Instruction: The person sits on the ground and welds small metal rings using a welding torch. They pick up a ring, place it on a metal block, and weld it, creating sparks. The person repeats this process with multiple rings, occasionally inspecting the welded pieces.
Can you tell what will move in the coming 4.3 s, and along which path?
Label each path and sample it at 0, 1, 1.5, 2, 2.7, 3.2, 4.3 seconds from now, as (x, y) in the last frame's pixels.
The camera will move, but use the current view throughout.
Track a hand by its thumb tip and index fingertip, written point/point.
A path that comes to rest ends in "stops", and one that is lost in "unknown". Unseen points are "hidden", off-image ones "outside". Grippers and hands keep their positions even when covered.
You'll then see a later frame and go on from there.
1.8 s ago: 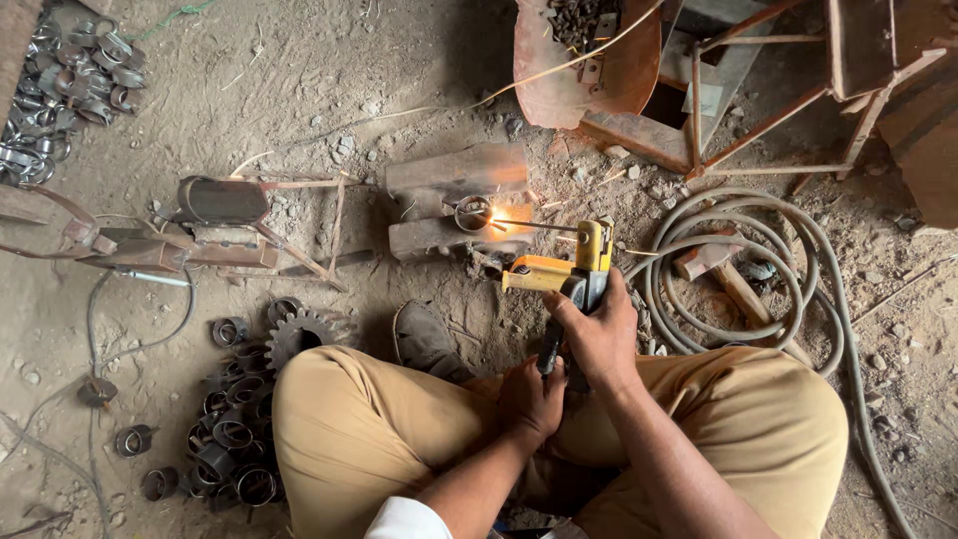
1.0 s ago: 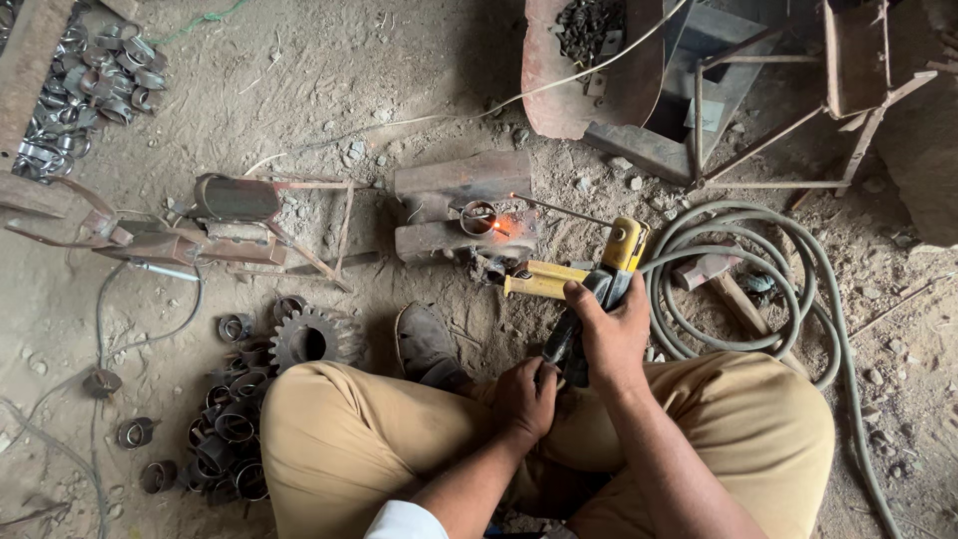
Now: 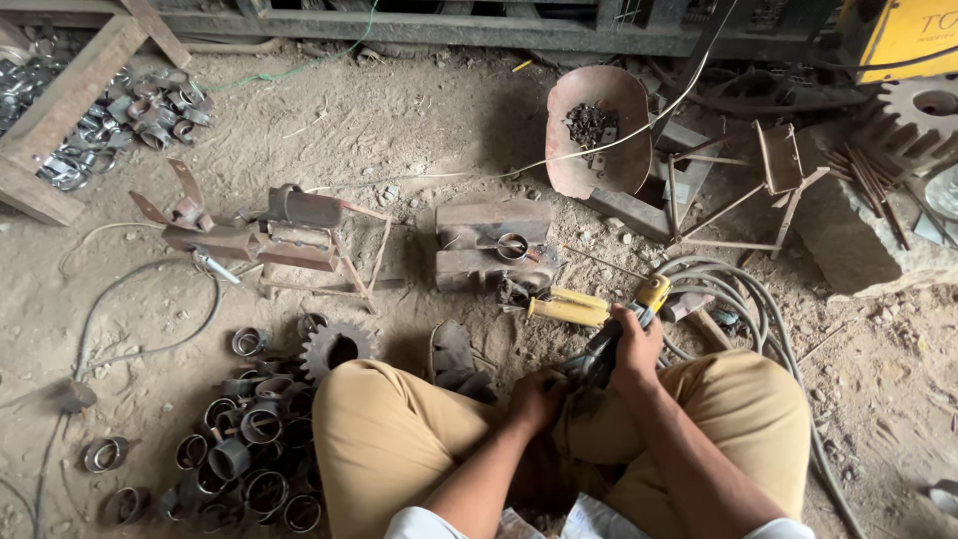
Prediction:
yellow and black welding electrode holder: (635, 317) (703, 316) (701, 310) (703, 304) (701, 304) (701, 303) hidden
metal ring clamp with pin: (512, 246) (512, 246) (510, 247) (509, 250) (509, 250) (498, 240) (190, 461)
left hand: (564, 383)/(565, 379) (515, 352)/(517, 348) (501, 253)/(500, 251) (492, 245)/(497, 253) (492, 246)/(495, 247) (485, 230)/(482, 230) (174, 477)/(161, 462)
right hand: (619, 309)/(625, 308) (699, 300)/(696, 299) (702, 289)/(699, 290) stops

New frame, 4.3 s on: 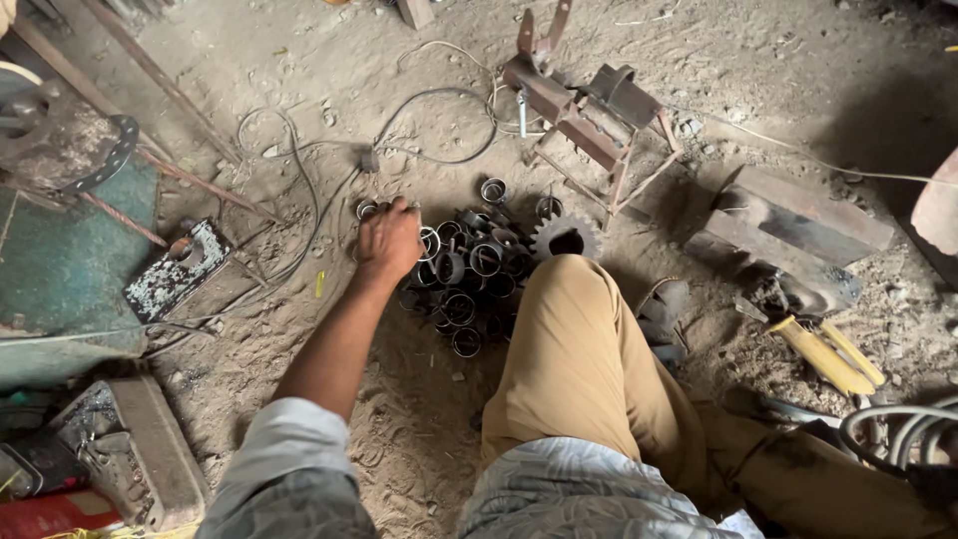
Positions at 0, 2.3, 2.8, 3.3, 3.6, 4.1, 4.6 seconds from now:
metal ring clamp with pin: (425, 243) (433, 283) (433, 283) (433, 283) hidden hidden hidden
wide metal ring clamp: hidden (370, 258) (343, 248) (436, 219) (658, 216) (863, 267) (806, 258)
left hand: (413, 245)/(411, 228) (372, 255)/(372, 263) (369, 261)/(373, 267) (411, 231)/(414, 228) (612, 222)/(622, 222) (790, 266)/(811, 265) (769, 258)/(771, 261)

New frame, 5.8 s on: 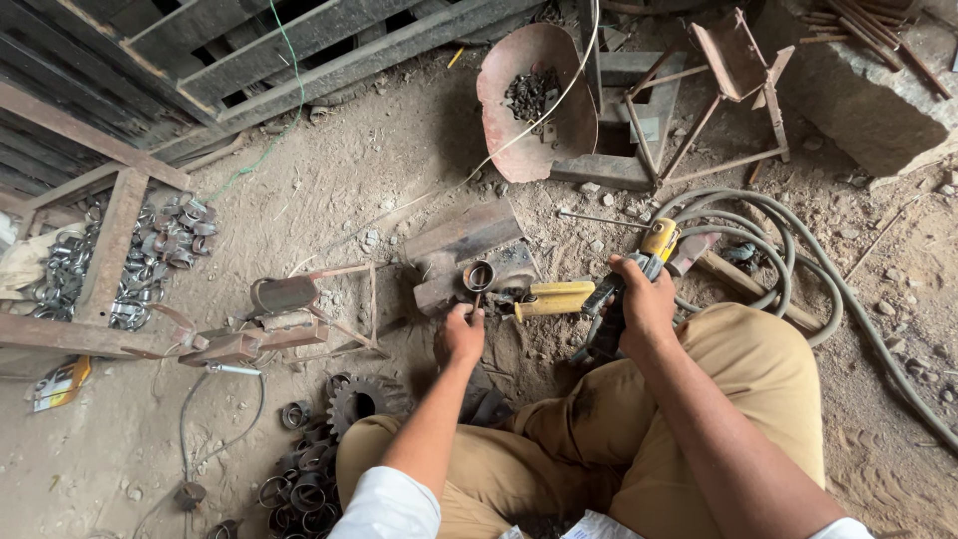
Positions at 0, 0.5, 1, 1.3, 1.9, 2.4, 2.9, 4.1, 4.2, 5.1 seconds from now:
yellow and black welding electrode holder: (642, 268) (643, 267) (644, 265) (644, 268) (650, 268) (644, 276) (643, 273) (641, 270) (643, 271) (633, 286)
wide metal ring clamp: (479, 275) (477, 273) (477, 271) (478, 270) (500, 278) (490, 308) (485, 298) (487, 269) (487, 269) (586, 290)
small thin metal ring: hidden hidden hidden hidden (497, 282) (475, 305) (475, 300) hidden hidden (580, 293)
left hand: (481, 310)/(474, 311) (472, 306)/(466, 305) (478, 299)/(457, 279) (481, 294)/(473, 279) (479, 291)/(483, 279) (445, 333)/(462, 312) (441, 319)/(461, 302) (483, 287)/(482, 279) (481, 286)/(481, 278) (561, 322)/(572, 298)
right hand: (617, 258)/(626, 265) (617, 259)/(626, 265) (617, 259)/(628, 265) (619, 259)/(629, 266) (622, 261)/(630, 267) (622, 263)/(629, 269) (620, 262)/(628, 270) (618, 262)/(626, 270) (618, 265)/(627, 271) (642, 281)/(604, 269)

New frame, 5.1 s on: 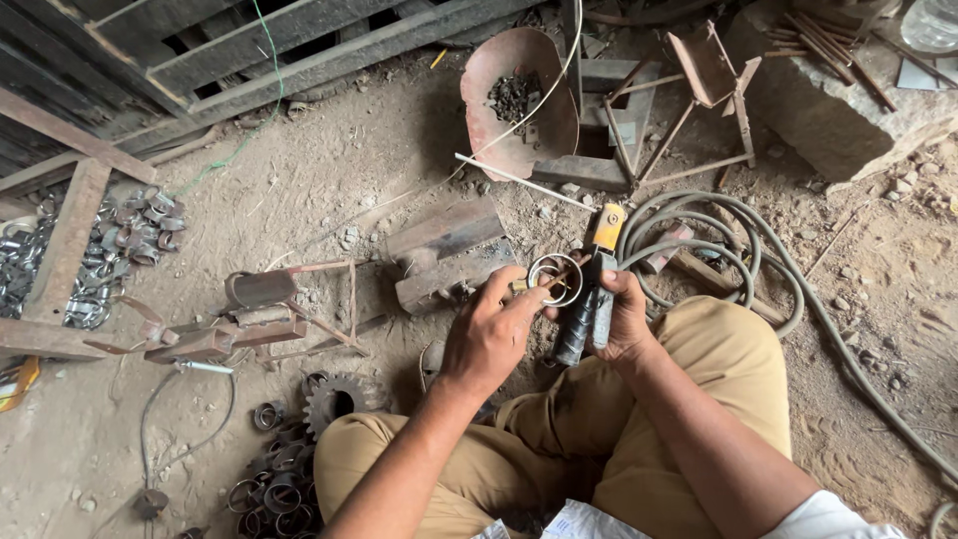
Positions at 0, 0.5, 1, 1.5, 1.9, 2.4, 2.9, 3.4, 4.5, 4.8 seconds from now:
yellow and black welding electrode holder: (596, 273) (591, 272) (582, 275) (575, 281) (624, 285) (826, 293) (801, 311) (720, 353) stops
wide metal ring clamp: (554, 280) (552, 284) (541, 291) (524, 298) (478, 340) (472, 406) (478, 420) (471, 405) (478, 392) (481, 393)
small thin metal ring: (548, 283) (549, 284) (535, 291) (521, 298) (476, 339) (472, 404) (476, 419) (469, 404) (475, 392) (477, 392)
left hand: (530, 310)/(540, 287) (549, 283)/(528, 245) (554, 295)/(530, 251) (518, 306)/(509, 270) (473, 348)/(461, 311) (463, 407)/(454, 369) (471, 422)/(462, 383) (463, 406)/(450, 370) (470, 396)/(467, 365) (475, 397)/(471, 366)
right hand: (606, 271)/(571, 260) (598, 274)/(569, 262) (585, 279)/(560, 267) (578, 286)/(550, 275) (622, 255)/(620, 259) (816, 259)/(813, 264) (800, 289)/(800, 295) (491, 395)/(486, 350) (482, 410)/(479, 367) (486, 405)/(484, 357)

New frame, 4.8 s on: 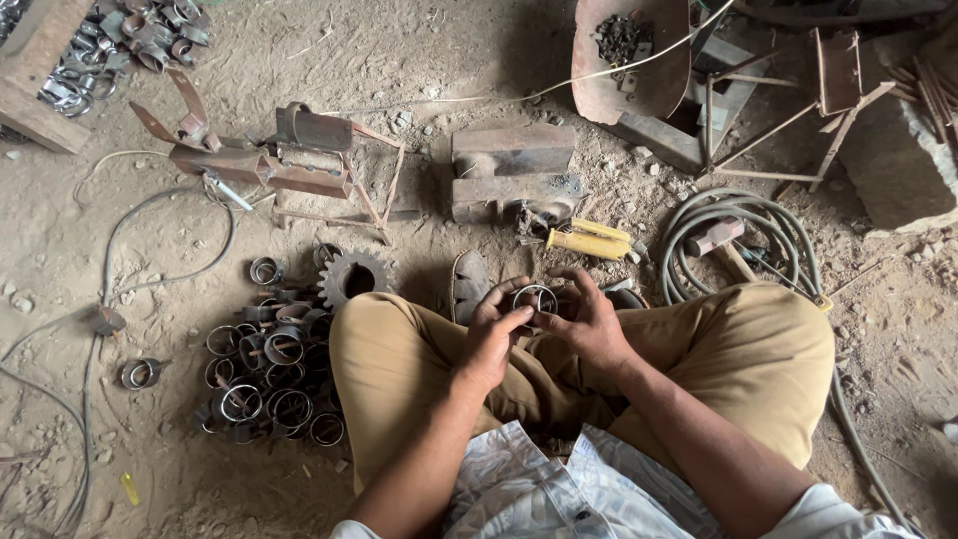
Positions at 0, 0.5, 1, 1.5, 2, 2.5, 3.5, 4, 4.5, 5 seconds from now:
wide metal ring clamp: (534, 307) (530, 312) (533, 309) (540, 313) (531, 315) (532, 313) (532, 320) (526, 318) (530, 350) (529, 351)
small thin metal ring: (530, 305) (526, 311) (528, 307) (537, 312) (528, 313) (529, 311) (567, 290) (586, 279) (552, 290) (547, 302)
left hand: (527, 309)/(526, 281) (530, 317)/(531, 288) (538, 313)/(536, 286) (538, 315)/(544, 290) (531, 322)/(537, 295) (524, 318)/(536, 291) (534, 315)/(539, 295) (506, 297)/(527, 304) (538, 313)/(531, 288) (536, 302)/(536, 306)
right hand: (541, 318)/(548, 274) (540, 326)/(548, 276) (549, 322)/(553, 272) (553, 324)/(557, 271) (541, 329)/(550, 275) (540, 326)/(550, 272) (554, 309)/(546, 286) (580, 281)/(583, 261) (569, 297)/(569, 273) (550, 314)/(546, 306)

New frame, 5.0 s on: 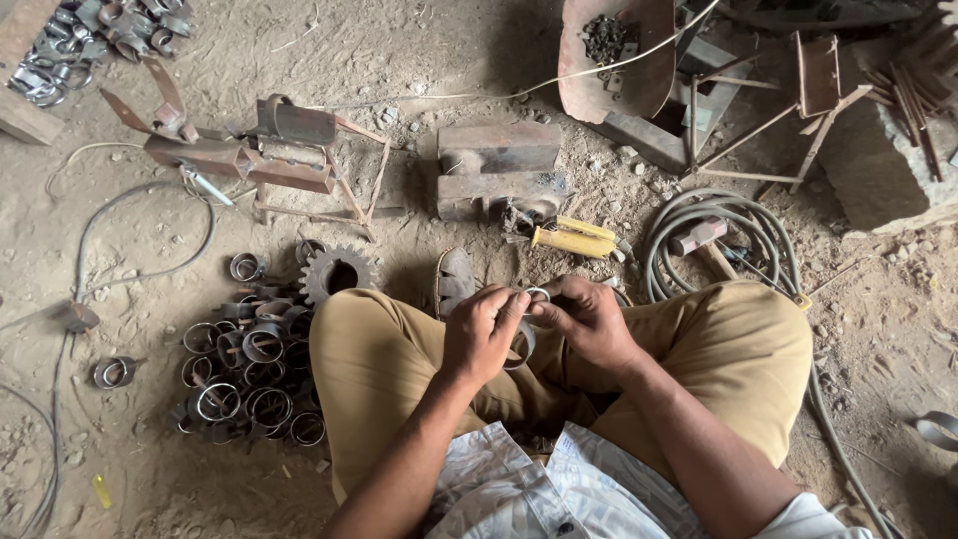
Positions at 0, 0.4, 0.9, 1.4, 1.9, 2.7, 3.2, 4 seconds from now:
wide metal ring clamp: (516, 346) (517, 343) (523, 347) (530, 351) (534, 354) (519, 351) (516, 346) (512, 345)
small thin metal ring: (536, 296) (536, 297) (541, 297) (564, 304) (563, 302) (548, 306) (543, 300) (539, 301)
left hand: (525, 296)/(525, 300) (523, 292)/(523, 306) (530, 293)/(528, 302) (550, 309)/(544, 294) (552, 307)/(543, 306) (543, 301)/(524, 313) (540, 297)/(521, 303) (535, 296)/(514, 304)
right hand: (538, 309)/(535, 300) (548, 311)/(545, 303) (551, 310)/(555, 296) (570, 301)/(569, 290) (559, 307)/(566, 296) (540, 325)/(559, 315) (542, 320)/(557, 311) (535, 323)/(545, 307)

